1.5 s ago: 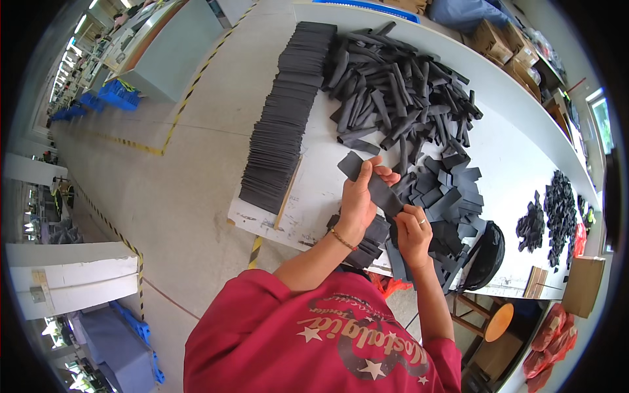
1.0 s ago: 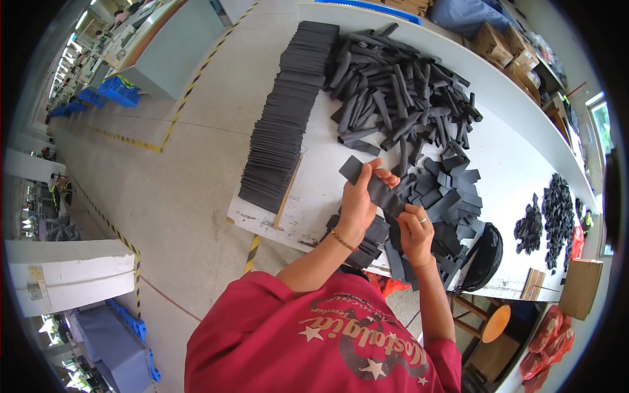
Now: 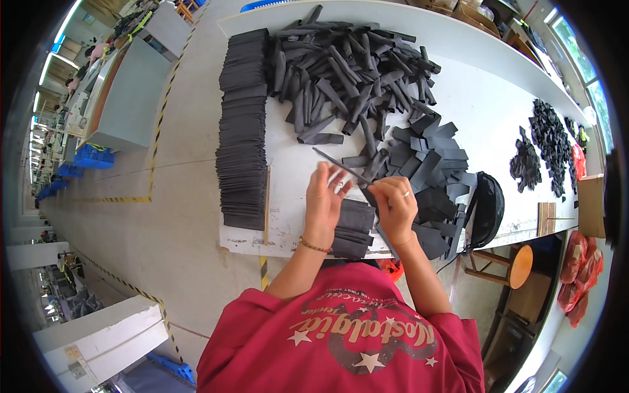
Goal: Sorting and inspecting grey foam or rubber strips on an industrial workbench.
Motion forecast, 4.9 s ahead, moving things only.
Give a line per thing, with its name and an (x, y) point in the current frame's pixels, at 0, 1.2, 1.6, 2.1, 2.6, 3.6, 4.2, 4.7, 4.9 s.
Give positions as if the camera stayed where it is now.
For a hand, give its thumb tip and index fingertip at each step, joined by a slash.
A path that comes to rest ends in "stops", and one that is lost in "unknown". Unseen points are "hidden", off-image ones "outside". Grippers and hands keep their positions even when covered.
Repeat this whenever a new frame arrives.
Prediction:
flat dark grey sleeve strip: (342, 167) (351, 164) (353, 168) (366, 198) (365, 204) (371, 197) (365, 195) (363, 208) (352, 221)
left hand: (320, 164)/(329, 162) (362, 192)/(363, 195) (366, 197)/(368, 200) (357, 197)/(355, 198) (346, 181)/(351, 186) (363, 219)/(370, 221) (351, 214)/(357, 214) (350, 210)/(357, 207) (350, 190)/(361, 188)
right hand: (374, 185)/(381, 180) (375, 183)/(372, 183) (376, 187)/(373, 186) (373, 183)/(370, 183) (368, 188)/(364, 191) (380, 181)/(375, 182) (391, 177)/(385, 177) (368, 192)/(366, 201) (351, 205)/(350, 208)

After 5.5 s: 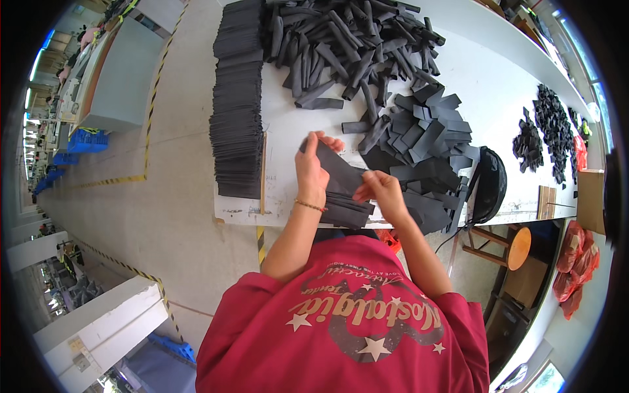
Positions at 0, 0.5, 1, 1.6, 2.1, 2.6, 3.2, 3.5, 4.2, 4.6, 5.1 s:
flat dark grey sleeve strip: (337, 168) (352, 180) (355, 177) (355, 177) (355, 177) (355, 177) (355, 177) (355, 177) (355, 177) (355, 177) hidden
dark grey fabric sleeve: (356, 127) (356, 127) (361, 123) (352, 133) (340, 128) (344, 142) (337, 145) (337, 145) (341, 141) (343, 140) (330, 143)
flat black insert strip: hidden hidden hidden hidden hidden hidden (389, 185) (383, 175) (376, 161) (378, 164) (371, 172)
left hand: (311, 132)/(322, 135) (330, 163)/(332, 165) (357, 128)/(355, 122) (342, 133)/(350, 139) (336, 138)/(341, 134) (342, 144)/(345, 141) (337, 141)/(342, 141) (338, 139)/(344, 138) (354, 144)/(353, 134) (350, 140)/(351, 129) (361, 145)/(363, 131)
right hand: (367, 173)/(359, 180) (372, 188)/(376, 186) (408, 172)/(407, 168) (412, 183)/(412, 174) (424, 173)/(427, 171) (407, 213)/(408, 200) (392, 196)/(401, 186) (386, 190)/(393, 168) (384, 173)/(387, 160) (392, 175)/(391, 162) (362, 177)/(373, 156)

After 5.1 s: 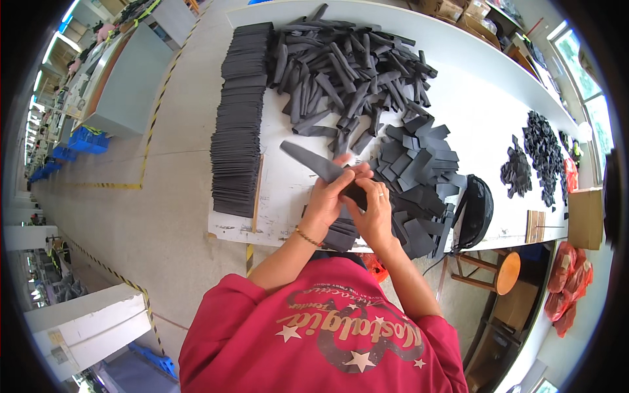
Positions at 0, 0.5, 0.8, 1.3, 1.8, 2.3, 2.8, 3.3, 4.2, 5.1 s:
dark grey fabric sleeve: (319, 165) (320, 166) (319, 166) (323, 172) (331, 170) (329, 167) (327, 166) (322, 164) (337, 203) (344, 205)
left hand: (348, 170)/(352, 158) (341, 168)/(356, 169) (337, 164)/(353, 165) (335, 167)/(352, 165) (324, 152)/(340, 150) (325, 153)/(341, 151) (324, 152)/(340, 148) (314, 149)/(331, 144) (267, 160)/(272, 152) (336, 152)/(328, 150)
right hand: (349, 200)/(359, 180) (347, 200)/(352, 188) (357, 203)/(360, 199) (355, 206)/(359, 200) (361, 202)/(365, 197) (358, 197)/(363, 191) (356, 193)/(359, 188) (350, 187)/(356, 185) (359, 207)/(360, 207) (362, 206)/(364, 204)

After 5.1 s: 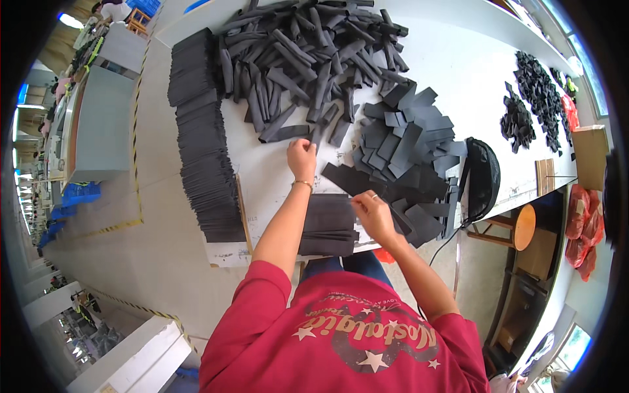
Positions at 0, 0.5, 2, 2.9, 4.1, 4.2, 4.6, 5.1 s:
dark grey fabric sleeve: (316, 137) (350, 175) (329, 198) (355, 203) (307, 198) (309, 198) (319, 200) (314, 201)
flat black insert strip: hidden hidden hidden (440, 185) (378, 203) (377, 205) (358, 197) (356, 194)
left hand: (316, 143)/(307, 144) (335, 175)/(331, 173) (305, 176)/(312, 167) (337, 186)/(341, 182) (308, 176)/(314, 167) (310, 176)/(315, 167) (324, 181)/(327, 169) (330, 185)/(326, 164)
right hand: (355, 204)/(356, 201) (367, 161)/(372, 163) (406, 205)/(412, 202) (453, 192)/(452, 189) (380, 216)/(383, 197) (374, 219)/(374, 191) (369, 207)/(367, 189) (361, 204)/(362, 181)

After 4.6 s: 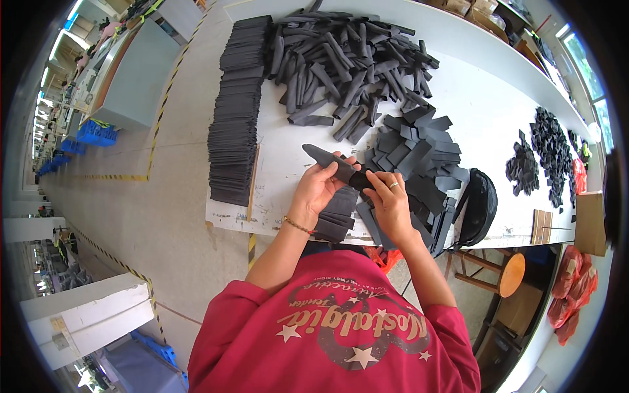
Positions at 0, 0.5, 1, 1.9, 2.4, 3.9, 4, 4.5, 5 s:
dark grey fabric sleeve: (329, 162) (327, 158) (320, 158) (317, 158) (325, 158) (308, 160) (317, 165) (329, 190) (336, 189)
left hand: (334, 161)/(340, 155) (339, 163)/(340, 148) (348, 164)/(344, 146) (341, 158)/(357, 155) (321, 140)/(335, 136) (301, 143)/(319, 136) (297, 143)/(310, 139) (304, 181)/(304, 179) (302, 134)/(301, 130)
right hand: (368, 192)/(370, 173) (362, 187)/(368, 164) (350, 188)/(357, 159) (354, 188)/(356, 183) (362, 184)/(363, 178) (351, 161)/(342, 166) (347, 164)/(345, 166) (350, 199)/(351, 200) (370, 199)/(373, 196)

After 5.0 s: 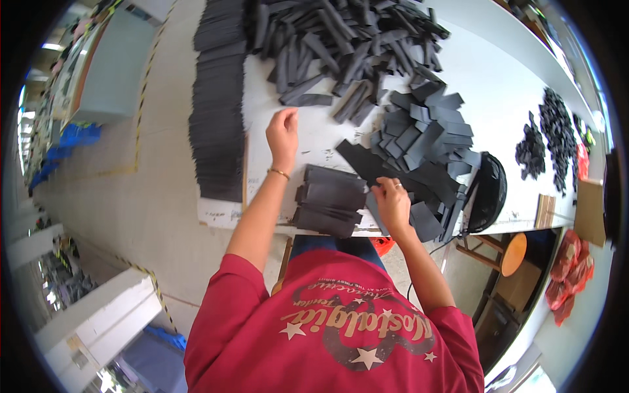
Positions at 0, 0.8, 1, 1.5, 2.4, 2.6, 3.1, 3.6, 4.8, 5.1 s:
dark grey fabric sleeve: (310, 99) (305, 118) (314, 124) (314, 137) (320, 143) (319, 141) (293, 144) (296, 152) (302, 161) (303, 157)
flat black insert strip: hidden hidden (407, 151) (353, 163) (357, 162) (358, 162) (344, 168) hidden hidden hidden
left hand: (295, 117)/(294, 113) (306, 117)/(304, 119) (311, 126)/(316, 125) (315, 131)/(323, 132) (325, 139)/(333, 137) (329, 139)/(333, 135) (333, 138)/(333, 130) (327, 146)/(344, 146) (317, 147)/(334, 141) (318, 145)/(336, 139)
right hand: (377, 188)/(380, 185) (429, 137)/(442, 134) (399, 151)/(411, 138) (360, 176)/(366, 159) (368, 173)/(371, 159) (369, 173)/(371, 161) (344, 174)/(356, 150) (343, 185)/(346, 172) (348, 181)/(347, 176) (348, 179)/(346, 173)

